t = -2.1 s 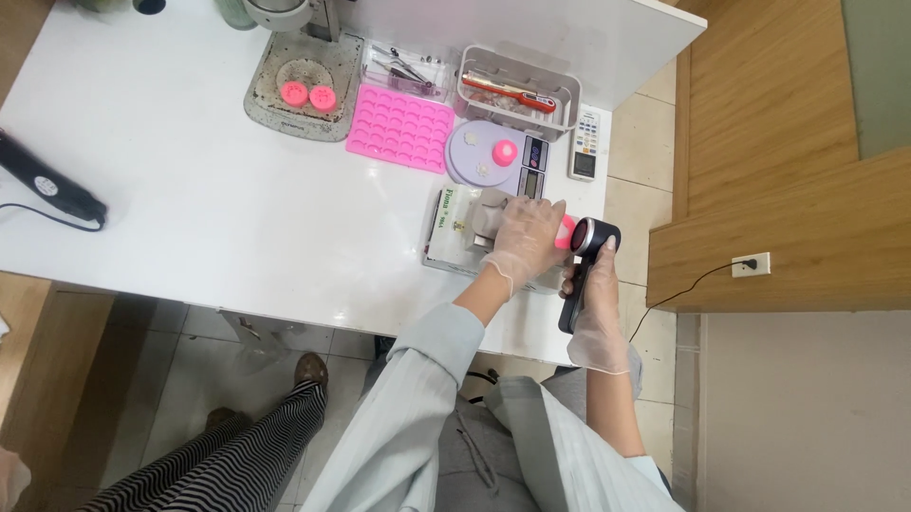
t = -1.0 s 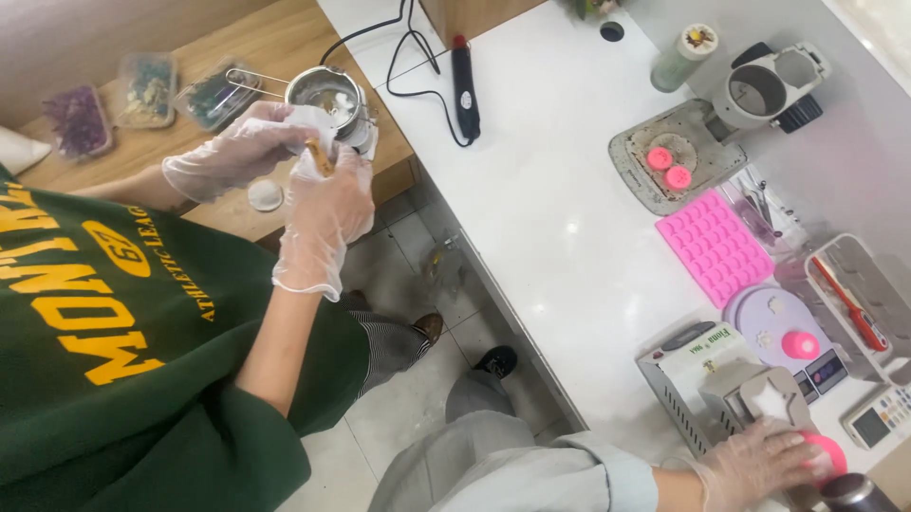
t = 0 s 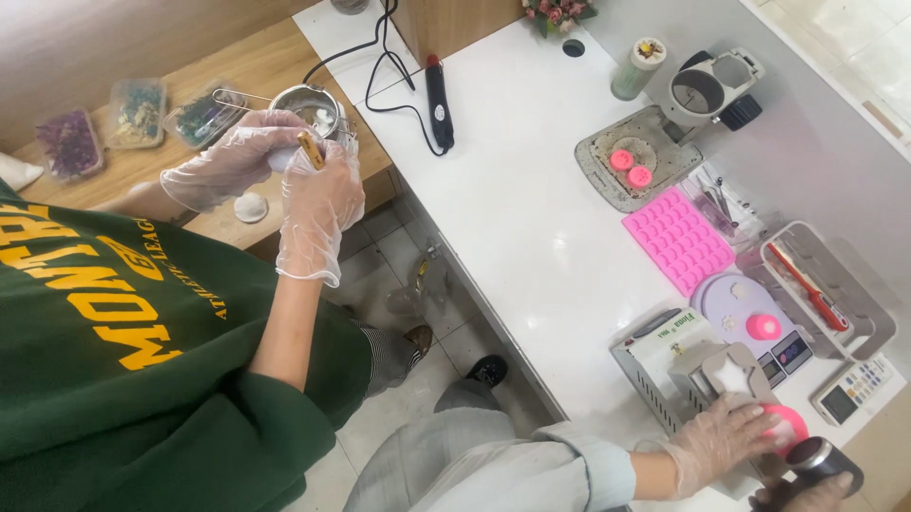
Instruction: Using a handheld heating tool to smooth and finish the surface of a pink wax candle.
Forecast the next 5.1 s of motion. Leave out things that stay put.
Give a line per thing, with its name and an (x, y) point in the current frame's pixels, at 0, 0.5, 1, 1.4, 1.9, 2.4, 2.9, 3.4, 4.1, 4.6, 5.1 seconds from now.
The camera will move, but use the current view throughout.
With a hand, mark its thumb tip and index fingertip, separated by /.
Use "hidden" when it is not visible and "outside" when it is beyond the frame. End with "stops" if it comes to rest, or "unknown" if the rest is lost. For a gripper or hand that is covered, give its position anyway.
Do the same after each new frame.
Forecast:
black handheld heating tool: (811, 474) (800, 458) (788, 461) (781, 472) (791, 491) (796, 510) outside (768, 496) (767, 488) outside outside
large round pink candle mold: (781, 428) (776, 420) (770, 417) (779, 428) (769, 418) (760, 412) (760, 429) (760, 429) (760, 429) (760, 429) (765, 442)
left hand: (314, 161)/(316, 157) (294, 181)/(312, 171) (300, 141)/(308, 139) (361, 177)/(354, 164) (334, 183)/(340, 168) (531, 312)/(557, 292) (739, 484)/(750, 492) (743, 475)/(714, 481) (675, 461)/(681, 476) (719, 452)/(797, 419) (760, 466)/(766, 411)
right hand: (725, 407)/(745, 402) (847, 455)/(794, 439) (837, 460)/(782, 441) (826, 474)/(777, 453) (860, 511)/(790, 468) outside/(784, 477) outside/(804, 480) (845, 511)/(768, 479) (828, 501)/(768, 469) outside outside

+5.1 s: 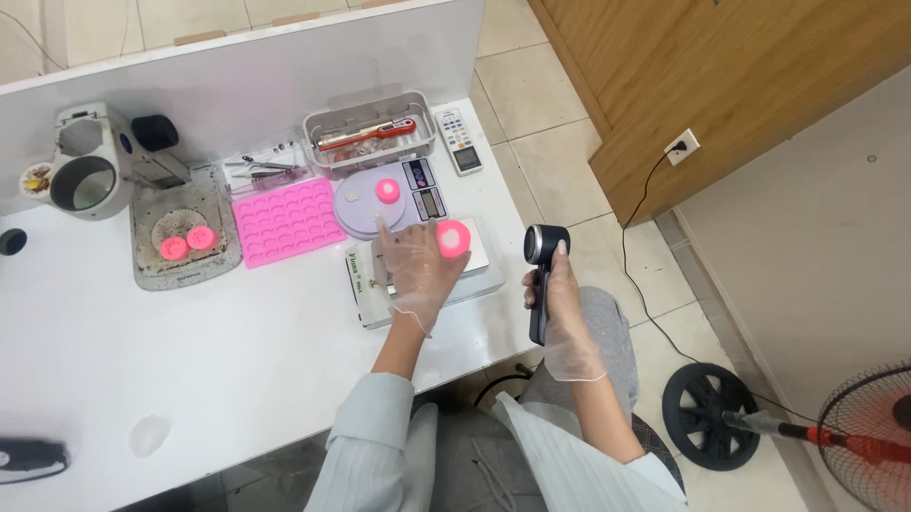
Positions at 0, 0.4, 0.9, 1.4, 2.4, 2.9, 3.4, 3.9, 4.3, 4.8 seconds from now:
black handheld heating tool: (542, 277) (540, 276) (544, 278) (545, 280) (504, 266) (502, 248) (486, 242) (485, 240) (484, 232) (492, 235)
left hand: (467, 252)/(431, 222) (464, 229)/(454, 217) (456, 217)/(451, 210) (448, 207)/(449, 215) (452, 251)/(429, 210) (461, 259)/(427, 216) (472, 298)/(463, 241) (451, 286)/(462, 238) (449, 289)/(457, 241) (451, 286)/(454, 241)
right hand: (565, 245)/(536, 262) (561, 246)/(534, 263) (564, 247)/(538, 263) (563, 249)/(537, 265) (521, 233)/(497, 253) (509, 215)/(491, 242) (488, 208)/(474, 236) (481, 211)/(478, 231) (476, 206)/(479, 228) (484, 204)/(477, 231)

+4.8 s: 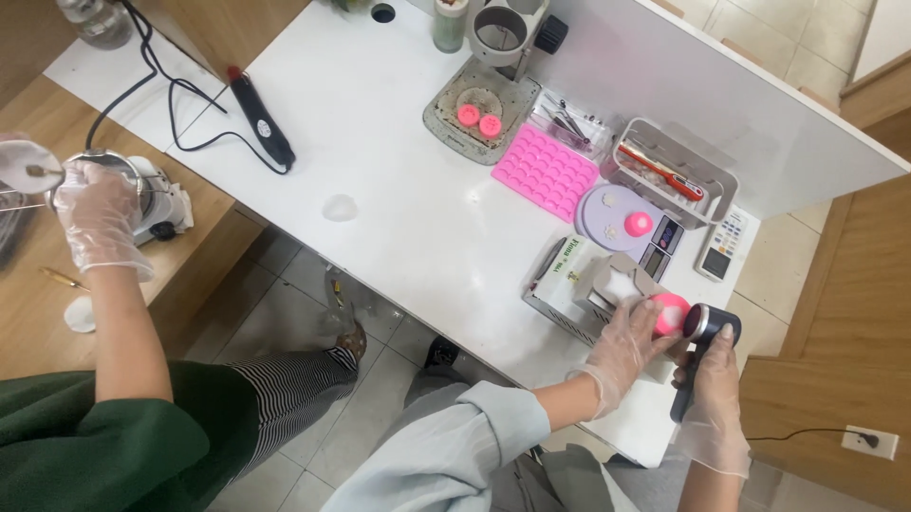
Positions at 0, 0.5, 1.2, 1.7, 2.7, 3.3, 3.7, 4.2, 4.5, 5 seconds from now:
right hand: (727, 329)/(688, 338) (731, 327)/(694, 336) (732, 328)/(696, 336) (732, 329)/(694, 339) (739, 336)/(699, 349) (730, 335)/(699, 340) (730, 333)/(702, 342) stops

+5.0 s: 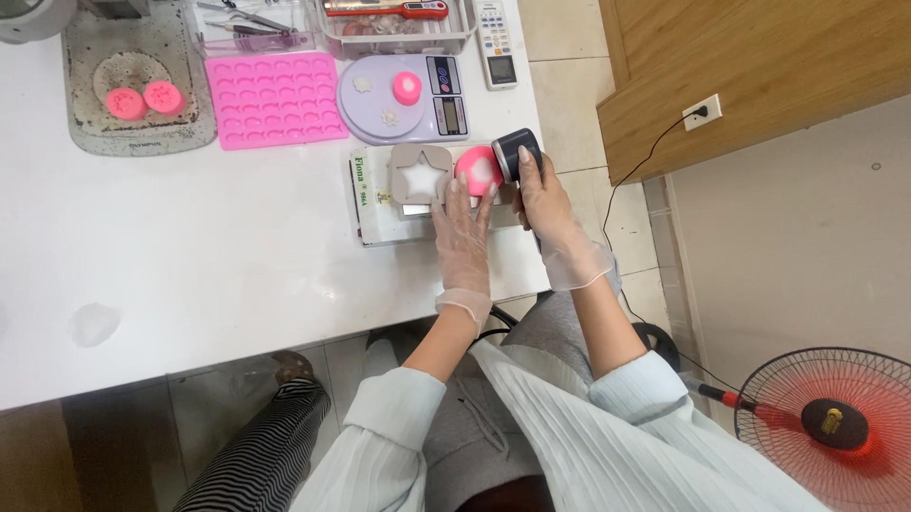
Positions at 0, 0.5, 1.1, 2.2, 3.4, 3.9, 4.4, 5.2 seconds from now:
left hand: (472, 235)/(490, 183) (474, 230)/(487, 176) (482, 186)/(454, 136) (483, 193)/(460, 139) (493, 187)/(450, 128) (493, 191)/(459, 128) (495, 194)/(457, 132) (500, 194)/(459, 130)
right hand: (526, 152)/(517, 166) (527, 147)/(515, 169) (550, 146)/(526, 168) (517, 148)/(502, 171) (514, 144)/(499, 174) (516, 145)/(500, 173) (518, 147)/(501, 174) (523, 143)/(507, 171)

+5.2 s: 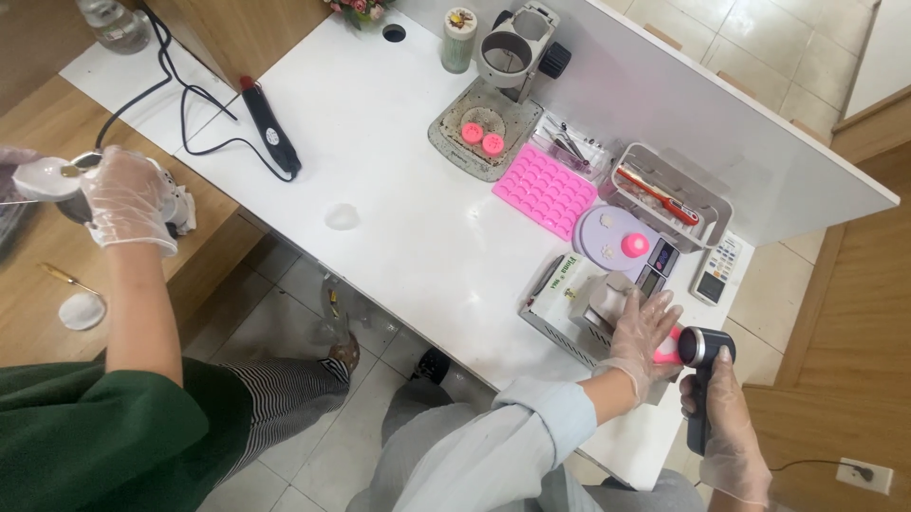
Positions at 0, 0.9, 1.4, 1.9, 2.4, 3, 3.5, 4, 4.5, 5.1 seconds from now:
large round pink candle mold: (668, 344) (658, 341) (661, 339) (656, 344) (653, 347) (648, 336) (653, 335) stops
left hand: (676, 373)/(679, 305) (666, 364)/(667, 303) (664, 363)/(667, 301) (661, 365)/(672, 310) (640, 381)/(668, 330) (630, 371)/(669, 333) (633, 373)/(669, 337) (637, 387)/(656, 328) (620, 379)/(668, 358) (617, 382)/(667, 357)
right hand: (727, 352)/(693, 362) (712, 348)/(683, 359) (715, 346)/(686, 356) (722, 359)/(690, 364) (751, 380)/(711, 380) (722, 364)/(688, 364) (727, 372)/(692, 372) (739, 380)/(701, 376) (717, 373)/(683, 373) (718, 371)/(681, 371)

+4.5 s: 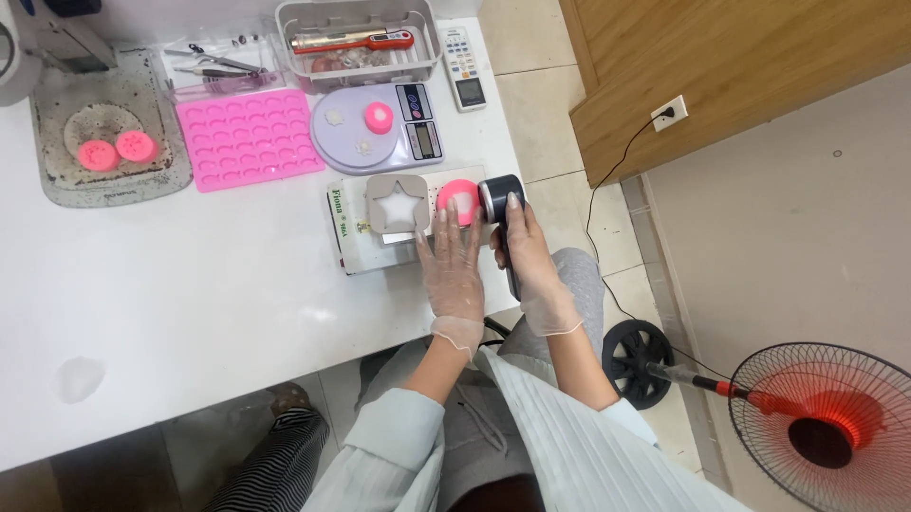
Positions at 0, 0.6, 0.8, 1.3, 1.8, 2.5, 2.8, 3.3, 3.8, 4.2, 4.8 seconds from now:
black handheld heating tool: (505, 226) (505, 226) (505, 227) (505, 227) (494, 209) (504, 210) (502, 214) (497, 214) (501, 207) stops
left hand: (460, 258)/(476, 210) (459, 265)/(475, 211) (468, 262)/(475, 213) (468, 257)/(475, 211) (458, 263)/(475, 211) (460, 268)/(467, 198) (456, 268)/(472, 205) (437, 254)/(476, 209) stops
right hand: (514, 198)/(494, 215) (513, 196)/(492, 214) (513, 196)/(493, 214) (514, 197)/(494, 218) (503, 177)/(488, 205) (515, 178)/(494, 203) (511, 181)/(492, 208) (507, 181)/(490, 210) (502, 176)/(490, 204) stops

